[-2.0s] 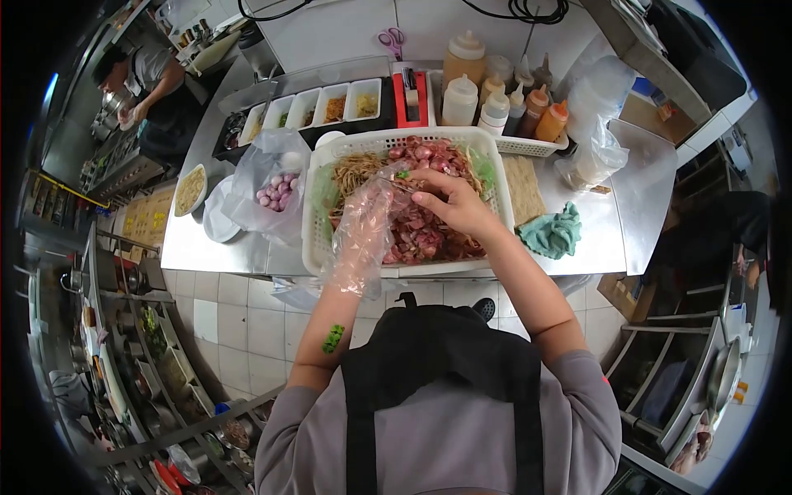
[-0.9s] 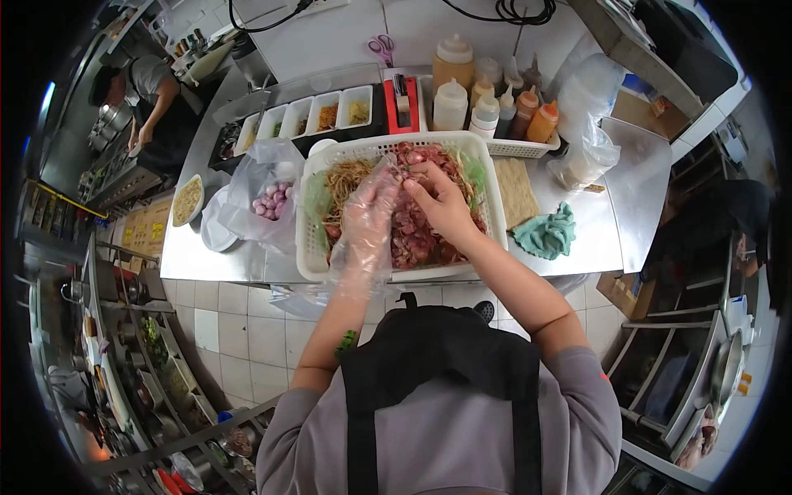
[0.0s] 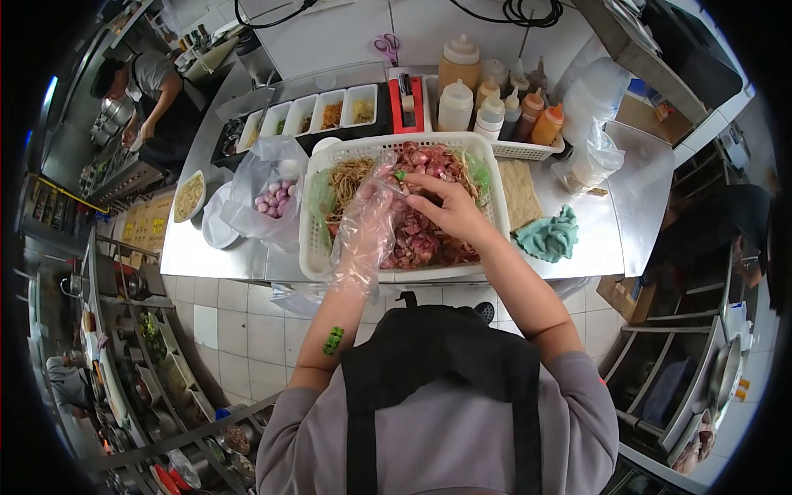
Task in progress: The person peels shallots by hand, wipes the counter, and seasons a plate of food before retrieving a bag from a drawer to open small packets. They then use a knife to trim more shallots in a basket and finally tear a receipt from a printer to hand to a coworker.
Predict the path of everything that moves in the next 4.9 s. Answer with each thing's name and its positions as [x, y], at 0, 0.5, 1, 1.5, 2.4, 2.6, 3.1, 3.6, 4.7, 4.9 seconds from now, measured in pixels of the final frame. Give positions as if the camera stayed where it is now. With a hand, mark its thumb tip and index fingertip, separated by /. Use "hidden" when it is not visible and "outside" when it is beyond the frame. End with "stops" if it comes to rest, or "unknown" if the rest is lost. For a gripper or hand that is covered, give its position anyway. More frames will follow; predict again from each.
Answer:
small knife with dark handle: [411, 189] [411, 187] [405, 195] [405, 195] [419, 190] [429, 182] [407, 192] [418, 186] [447, 193] [450, 192]
right hand: [412, 200]/[406, 179] [415, 197]/[408, 179] [409, 206]/[401, 184] [406, 204]/[403, 183] [406, 190]/[413, 189] [419, 182]/[424, 185] [404, 201]/[399, 177] [411, 194]/[408, 175] [451, 169]/[422, 167] [456, 165]/[427, 165]

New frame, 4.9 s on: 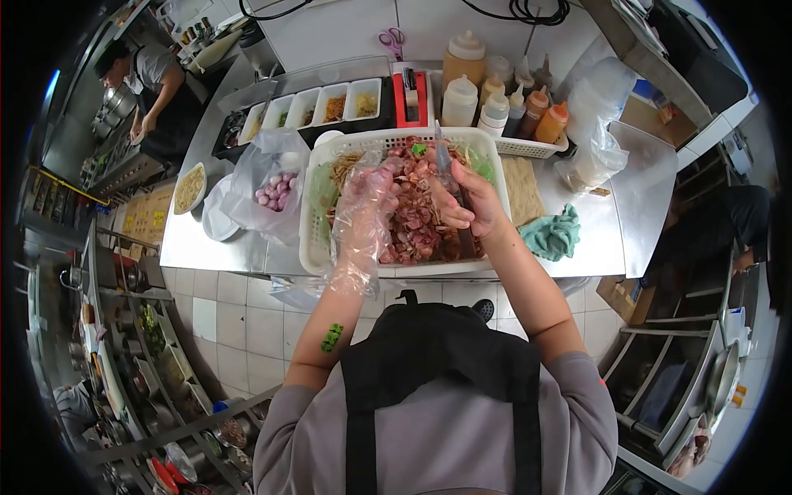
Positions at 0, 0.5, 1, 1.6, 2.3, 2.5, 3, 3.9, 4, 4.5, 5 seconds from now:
small knife with dark handle: [453, 188] [439, 194] [430, 193] [429, 188] [415, 187] [409, 191] [407, 191] [420, 183] [423, 179] [414, 191] [430, 169]
purple shallot: [377, 179] [400, 189] [399, 189] [411, 192] [384, 182] [378, 184] [380, 180] [388, 184] [389, 182] [382, 188] [397, 182]
left hand: [381, 179]/[379, 168] [407, 198]/[398, 171] [410, 198]/[395, 169] [406, 206]/[412, 165] [383, 183]/[381, 173] [375, 181]/[378, 173] [374, 184]/[378, 171] [394, 190]/[392, 181] [384, 181]/[385, 172] [382, 183]/[380, 173] [392, 186]/[390, 175]
right hand: [459, 161]/[430, 160] [445, 172]/[414, 171] [426, 188]/[406, 178] [426, 189]/[409, 185] [413, 197]/[408, 169] [409, 201]/[403, 173] [407, 203]/[400, 176] [418, 191]/[411, 174] [422, 186]/[415, 169] [408, 203]/[407, 176] [430, 179]/[430, 162]

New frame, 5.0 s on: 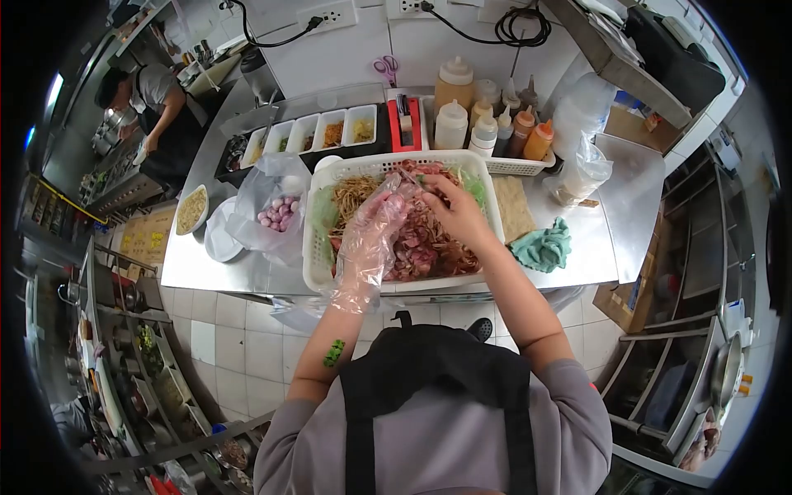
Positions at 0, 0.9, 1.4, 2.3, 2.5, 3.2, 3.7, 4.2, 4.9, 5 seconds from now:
small knife with dark handle: [426, 189] [463, 238] stops
white printed receipt: hidden hidden [696, 41] hidden hidden [704, 46] outside outside hidden [717, 98]
white printed receipt: hidden hidden hidden hidden hidden hidden [669, 25] [672, 26] [712, 65] [712, 118]
left hand: [392, 205]/[389, 196] [386, 223]/[380, 205] [500, 238]/[437, 188] [663, 331]/[644, 303] [680, 334]/[661, 311] [717, 77]/[699, 57] [671, 19]/[648, 8] [679, 20]/[655, 10] unknown
right hand: [426, 198]/[425, 183] [565, 157]/[571, 137] unknown

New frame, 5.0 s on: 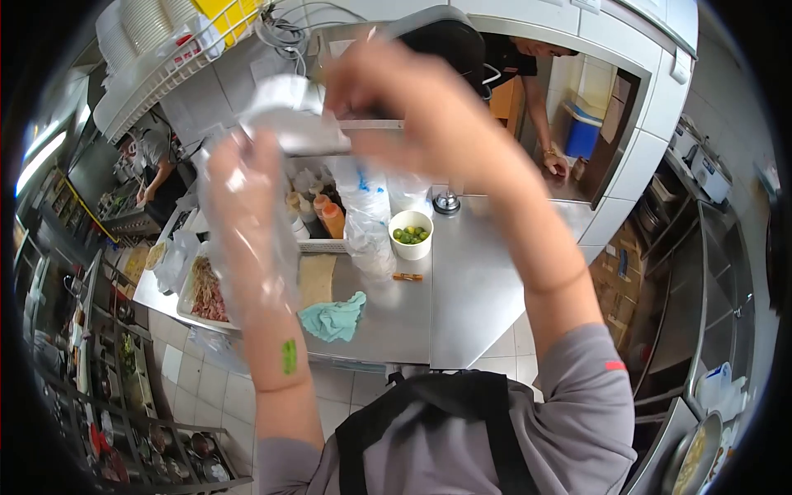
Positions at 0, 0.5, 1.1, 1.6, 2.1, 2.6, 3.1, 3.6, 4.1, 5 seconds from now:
white printed receipt: [285, 99] [502, 193] [549, 165] [610, 6] hidden hidden hidden hidden hidden hidden
white printed receipt: [297, 130] [396, 159] [466, 187] [397, 315] [346, 364] outside [182, 466] [111, 387] [100, 308] [111, 172]
left hand: [266, 132]/[263, 143] [465, 209]/[481, 212] [465, 183]/[452, 180] [401, 309]/[380, 310] [342, 371]/[328, 360] outside [174, 469]/[180, 463] [107, 391]/[110, 387] [96, 310]/[97, 308] [122, 266]/[124, 267]
right hand: [352, 114]/[334, 68] [524, 201]/[536, 168] [565, 165]/[569, 149] [619, 11]/[631, 15] [469, 243]/[454, 228] [239, 421]/[241, 431] [154, 386]/[156, 391] [124, 387]/[126, 388] [104, 305]/[105, 304] [113, 176]/[116, 174]

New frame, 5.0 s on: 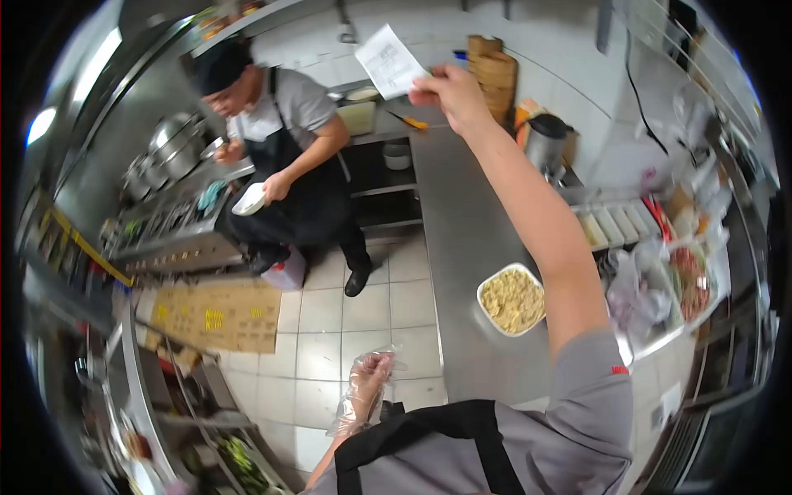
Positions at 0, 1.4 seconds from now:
left hand: [384, 359]/[387, 358] [291, 287]/[302, 293]
right hand: [415, 78]/[419, 76] [385, 97]/[395, 92]

